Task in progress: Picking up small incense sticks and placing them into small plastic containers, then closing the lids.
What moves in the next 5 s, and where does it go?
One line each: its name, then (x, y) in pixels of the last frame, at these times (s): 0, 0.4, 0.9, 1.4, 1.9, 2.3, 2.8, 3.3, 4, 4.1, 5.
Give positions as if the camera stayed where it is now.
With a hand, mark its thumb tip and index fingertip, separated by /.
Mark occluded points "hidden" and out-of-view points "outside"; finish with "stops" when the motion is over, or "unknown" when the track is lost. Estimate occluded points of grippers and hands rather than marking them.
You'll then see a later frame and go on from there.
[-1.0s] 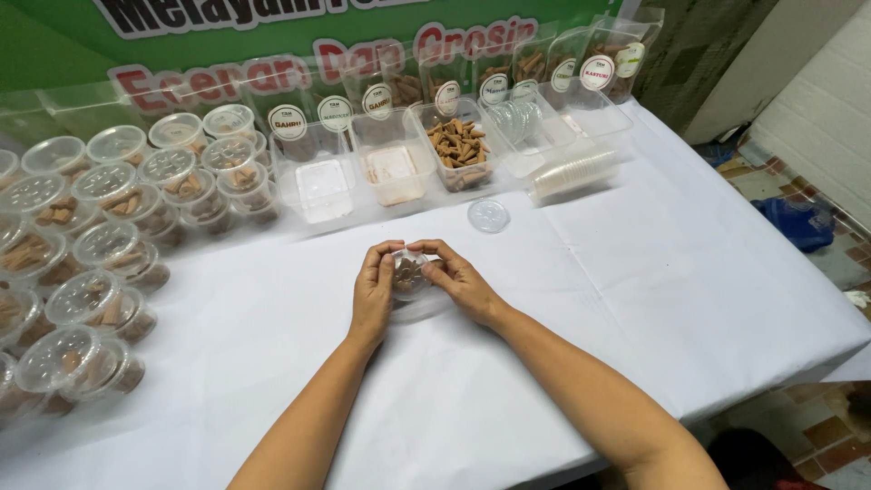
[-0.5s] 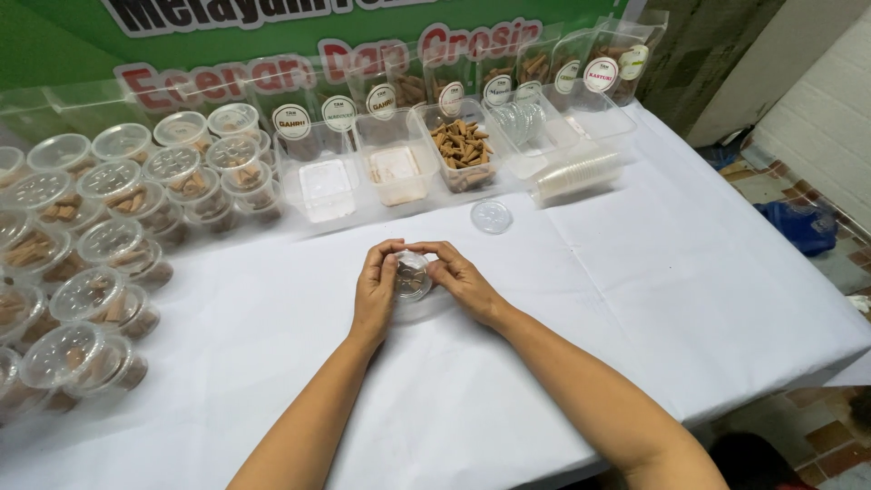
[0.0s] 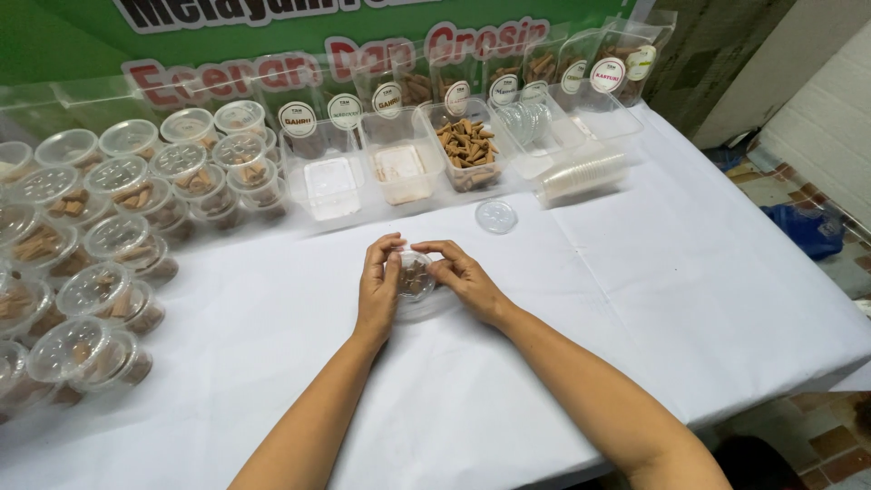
small clear lidded cup of incense cones: (414, 276) (415, 271) (415, 274) (419, 273) (424, 269) (423, 276) (423, 273) (427, 264) (430, 263) (424, 273) (374, 232)
left hand: (395, 252)/(403, 244) (393, 252)/(403, 249) (395, 254)/(408, 250) (398, 252)/(413, 248) (402, 254)/(403, 236) (404, 254)/(418, 254) (403, 255)/(415, 249) (409, 259)/(399, 236) (409, 257)/(408, 249) (404, 252)/(418, 248) (347, 247)/(346, 234)
right hand: (428, 265)/(416, 247) (431, 261)/(417, 241) (430, 261)/(417, 247) (428, 264)/(417, 246) (440, 251)/(426, 241) (434, 258)/(423, 247) (437, 255)/(427, 244) (444, 245)/(436, 235) (447, 245)/(439, 237) (443, 252)/(436, 244) (393, 239)/(396, 227)

